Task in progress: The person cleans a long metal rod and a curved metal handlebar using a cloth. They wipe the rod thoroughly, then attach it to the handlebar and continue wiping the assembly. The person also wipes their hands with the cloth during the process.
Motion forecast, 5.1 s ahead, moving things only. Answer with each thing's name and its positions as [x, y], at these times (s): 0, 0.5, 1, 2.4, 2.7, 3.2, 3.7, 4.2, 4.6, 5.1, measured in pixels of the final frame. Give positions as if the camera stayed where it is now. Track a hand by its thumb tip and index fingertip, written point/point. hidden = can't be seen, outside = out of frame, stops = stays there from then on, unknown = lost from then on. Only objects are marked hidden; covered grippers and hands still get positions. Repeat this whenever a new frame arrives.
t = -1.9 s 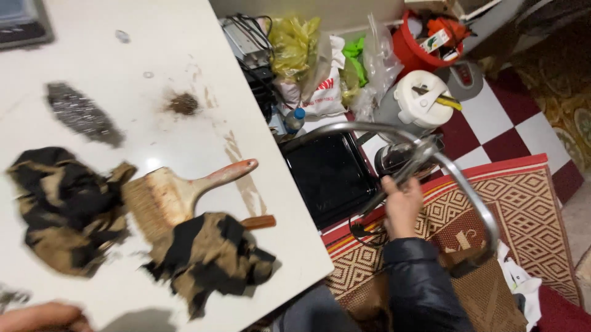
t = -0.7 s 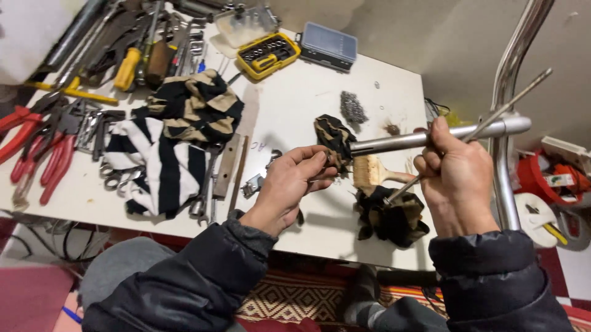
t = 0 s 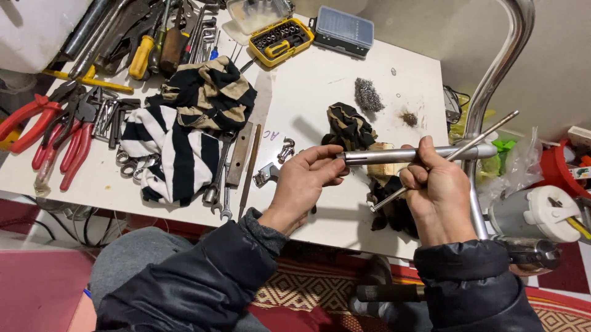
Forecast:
curved metal handlebar with stem: [473, 151] [488, 138] [488, 131] [522, 112] [510, 114] [510, 120] [478, 127] [484, 140] [512, 150] [514, 149]
long thin metal rod bolt: [447, 160] [458, 148] [457, 141] [479, 139] [578, 158] outside outside outside outside [533, 155]
small metal wedge nut: [340, 158] [343, 140] [339, 131] hidden hidden hidden hidden hidden hidden hidden
left hand: [342, 162]/[337, 149] [349, 152]/[346, 125] [341, 143]/[337, 119] [343, 111]/[349, 115] [349, 115]/[355, 111] [352, 115]/[360, 117] [351, 116]/[356, 112] [354, 116]/[359, 117] [366, 118]/[371, 124] [363, 120]/[370, 126]
right hand: [433, 135]/[425, 146] [449, 119]/[436, 130] [445, 110]/[433, 120] [467, 120]/[449, 138] [565, 201]/[539, 165] outside outside outside outside outside

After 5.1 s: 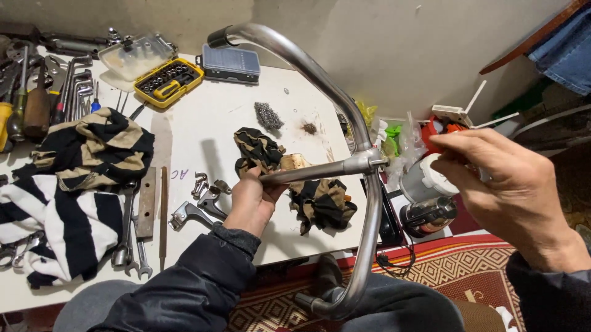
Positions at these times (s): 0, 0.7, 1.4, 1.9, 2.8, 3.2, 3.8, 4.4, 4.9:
curved metal handlebar with stem: [368, 161] [372, 170] [371, 174] [373, 178] [372, 184] [374, 184] [373, 189] stops
long thin metal rod bolt: [380, 162] [386, 171] [379, 175] [381, 180] [379, 187] [381, 187] [382, 194] stops
right hand: [438, 172]/[433, 138] [395, 179]/[388, 163] [389, 176]/[381, 175] [390, 180]/[388, 190] [387, 184]/[387, 196] [393, 183]/[386, 190] [394, 191]/[387, 198] [390, 182]/[382, 211] [393, 186]/[383, 213]

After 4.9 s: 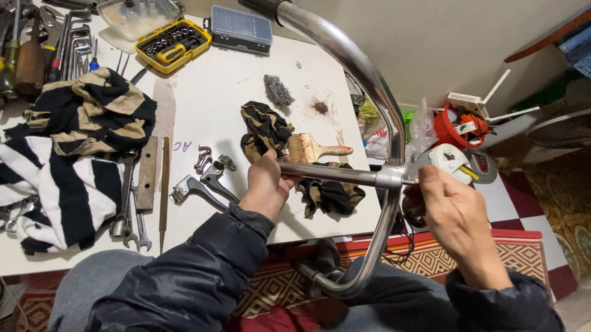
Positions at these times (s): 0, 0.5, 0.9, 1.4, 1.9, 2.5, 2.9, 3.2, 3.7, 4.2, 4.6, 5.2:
curved metal handlebar with stem: [392, 178] [391, 179] [390, 177] [393, 179] [394, 182] [396, 181] [398, 182] [402, 183] [421, 173] [460, 140] [420, 140] [398, 143]
long thin metal rod bolt: [410, 183] [409, 185] [406, 182] [406, 183] [412, 187] [408, 187] [410, 188] [416, 187] [446, 166] [480, 142] [459, 144] [430, 146]
left hand: [268, 152]/[275, 157] [268, 153]/[274, 157] [267, 153]/[274, 157] [268, 152]/[276, 156] [270, 151]/[280, 155] [272, 150]/[281, 155] [273, 150]/[283, 154] [275, 149]/[288, 153] [288, 135]/[299, 139] [293, 115]/[309, 121] [267, 89]/[292, 103] [248, 90]/[270, 99]
right hand: [424, 172]/[408, 198] [420, 183]/[410, 189] [416, 182]/[413, 196] [413, 187]/[406, 190] [411, 195]/[409, 185] [413, 182]/[410, 211] [418, 183]/[410, 207] [417, 197]/[417, 187] [439, 177]/[432, 186] [491, 135]/[466, 152] [454, 135]/[435, 157] [427, 138]/[409, 153]

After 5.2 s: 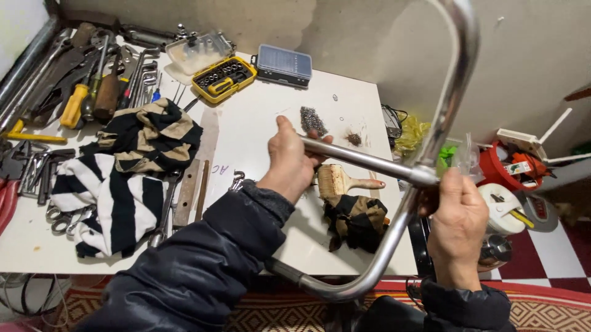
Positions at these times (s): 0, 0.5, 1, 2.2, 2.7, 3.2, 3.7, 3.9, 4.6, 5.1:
curved metal handlebar with stem: [424, 176] [413, 178] [413, 184] [405, 186] [409, 186] [409, 189] [405, 194] [405, 192] [396, 189] [385, 185]
long thin metal rod bolt: [456, 181] [433, 182] [432, 187] [424, 191] [427, 191] [427, 195] [423, 203] [422, 200] [414, 195] [399, 191]
left hand: [277, 120]/[298, 128] [273, 119]/[290, 128] [272, 117]/[287, 129] [273, 116]/[286, 128] [272, 113]/[287, 127] [276, 115]/[291, 127] [275, 117]/[292, 128] [274, 118]/[288, 129] [268, 122]/[280, 128] [259, 119]/[265, 129]
right hand: [452, 173]/[432, 186] [439, 186]/[430, 183] [436, 189]/[430, 187] [425, 194]/[425, 184] [427, 192]/[426, 188] [446, 195]/[434, 191] [432, 198]/[424, 197] [421, 210]/[420, 196] [424, 197]/[420, 202] [405, 211]/[403, 208]

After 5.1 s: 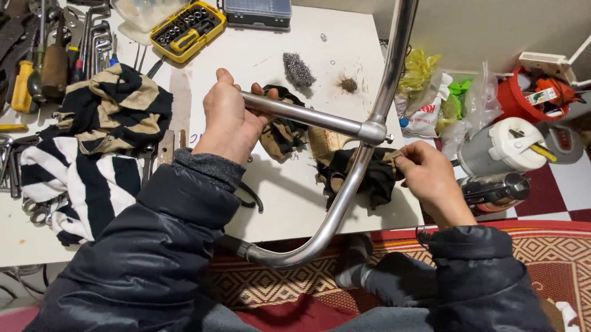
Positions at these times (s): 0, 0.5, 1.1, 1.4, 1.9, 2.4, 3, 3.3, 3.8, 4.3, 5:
curved metal handlebar with stem: [373, 133] [369, 134] [366, 139] [365, 139] [365, 138] [361, 144] [362, 146] [364, 141] [365, 139] [363, 148] [362, 147]
frayed black and tan striped cloth: [360, 177] [383, 165] [355, 186] [354, 185] [376, 161] [363, 170] [367, 162] [358, 175] [362, 185] [358, 173] [356, 179]
right hand: [398, 160]/[397, 157] [428, 148]/[425, 133] [380, 170]/[379, 170] [365, 162]/[373, 166] [417, 150]/[419, 135] [372, 161]/[379, 142] [377, 161]/[377, 155] [380, 152]/[381, 147] [387, 163]/[383, 145] [374, 157]/[375, 147] [374, 160]/[378, 153]

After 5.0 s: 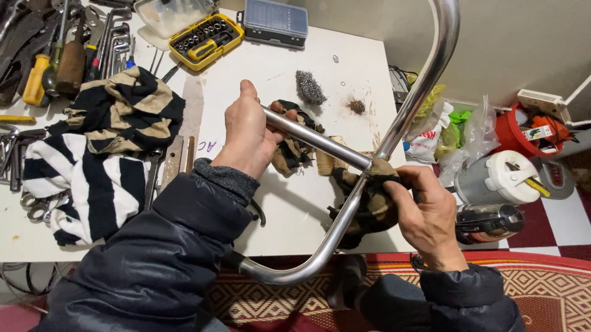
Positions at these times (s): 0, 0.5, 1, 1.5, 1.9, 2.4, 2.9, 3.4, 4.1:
frayed black and tan striped cloth: [371, 201] [387, 190] [373, 202] [363, 208] [365, 218] [366, 217] [368, 219] [364, 214] [366, 227]
right hand: [387, 183]/[391, 175] [433, 176]/[431, 171] [388, 183]/[391, 174] [381, 187]/[387, 176] [388, 184]/[387, 174] [389, 184]/[391, 177] stops

